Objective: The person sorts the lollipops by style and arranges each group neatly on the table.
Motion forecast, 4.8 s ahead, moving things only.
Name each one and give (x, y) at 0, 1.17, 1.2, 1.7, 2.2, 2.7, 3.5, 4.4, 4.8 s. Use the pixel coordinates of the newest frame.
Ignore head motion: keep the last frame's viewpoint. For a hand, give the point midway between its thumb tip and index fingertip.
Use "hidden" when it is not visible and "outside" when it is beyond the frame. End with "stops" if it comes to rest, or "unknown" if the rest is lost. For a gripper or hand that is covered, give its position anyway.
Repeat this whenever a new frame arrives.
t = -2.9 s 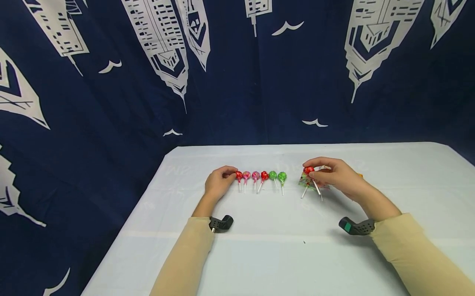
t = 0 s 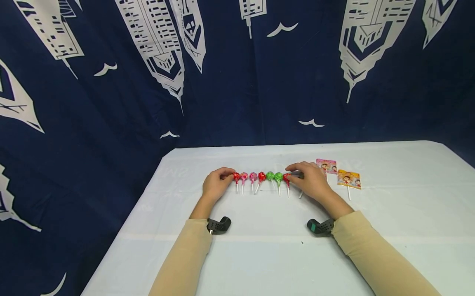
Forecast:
left hand: (239, 173) (237, 172) (237, 172) (245, 164) (287, 162) (314, 173) (317, 181) (319, 181) (322, 176)
right hand: (293, 173) (324, 172) (325, 173) (329, 178) stops

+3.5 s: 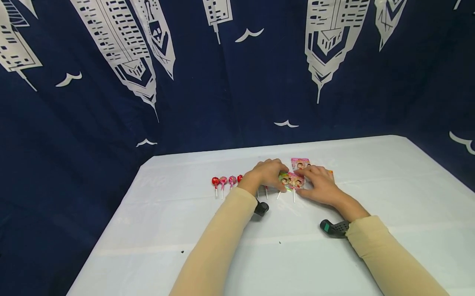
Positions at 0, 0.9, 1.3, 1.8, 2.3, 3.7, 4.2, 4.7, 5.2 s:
lollipop in green flat packet: (284, 180) (286, 178) (287, 174) (286, 172) (279, 166) (222, 200) (212, 208) stops
left hand: (293, 180) (295, 180) (297, 175) (294, 170) (287, 163) (225, 196) (215, 202) (214, 206) (214, 208)

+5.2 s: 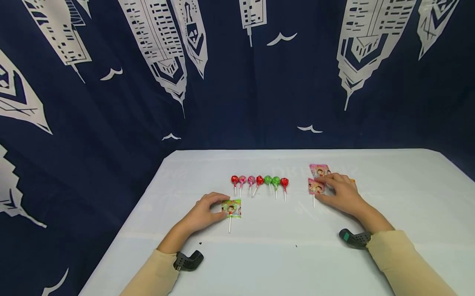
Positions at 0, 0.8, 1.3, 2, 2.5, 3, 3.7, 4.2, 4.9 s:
lollipop in pink flat packet: (316, 187) (317, 187) (316, 189) (305, 184) (279, 189) (261, 200) (255, 210) (250, 210) (247, 210)
right hand: (321, 187) (322, 188) (322, 191) (309, 187) (284, 192) (265, 203) (258, 213) (253, 213) (251, 213)

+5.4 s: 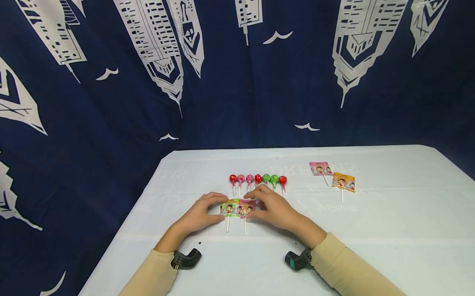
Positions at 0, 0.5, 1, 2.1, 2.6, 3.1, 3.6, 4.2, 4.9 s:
lollipop in orange flat packet: (344, 183) (344, 183) (344, 183) (344, 183) (342, 181) (342, 180) (342, 181) (342, 179) (328, 172)
right hand: (251, 206) (273, 179) (296, 166) (339, 171) (344, 178) (342, 179) (342, 179) (342, 177) (328, 171)

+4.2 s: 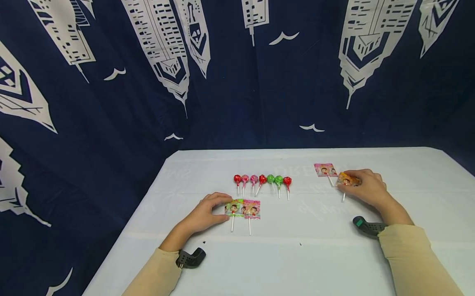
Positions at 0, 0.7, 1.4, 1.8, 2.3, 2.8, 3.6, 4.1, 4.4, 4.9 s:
lollipop in orange flat packet: (348, 180) (335, 173) (301, 181) (286, 192) (276, 205) (273, 208) stops
right hand: (347, 179) (333, 172) (300, 181) (285, 192) (274, 207) (272, 211) (270, 211) (269, 212) (269, 212) (270, 203)

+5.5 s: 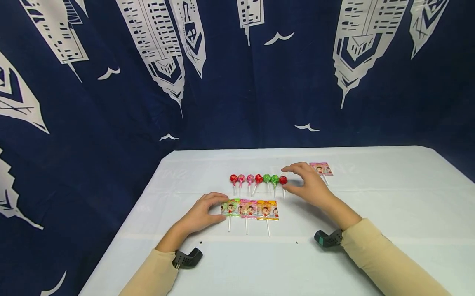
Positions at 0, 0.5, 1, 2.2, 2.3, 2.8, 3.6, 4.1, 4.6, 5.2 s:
lollipop in pink flat packet: (322, 169) (322, 169) (322, 169) (320, 170) (320, 169) (320, 170) (321, 171) (321, 171) (321, 174) (312, 180)
right hand: (288, 179) (304, 168) (316, 167) (323, 168) (323, 169) (321, 172) (322, 172) (322, 172) (322, 174) (312, 181)

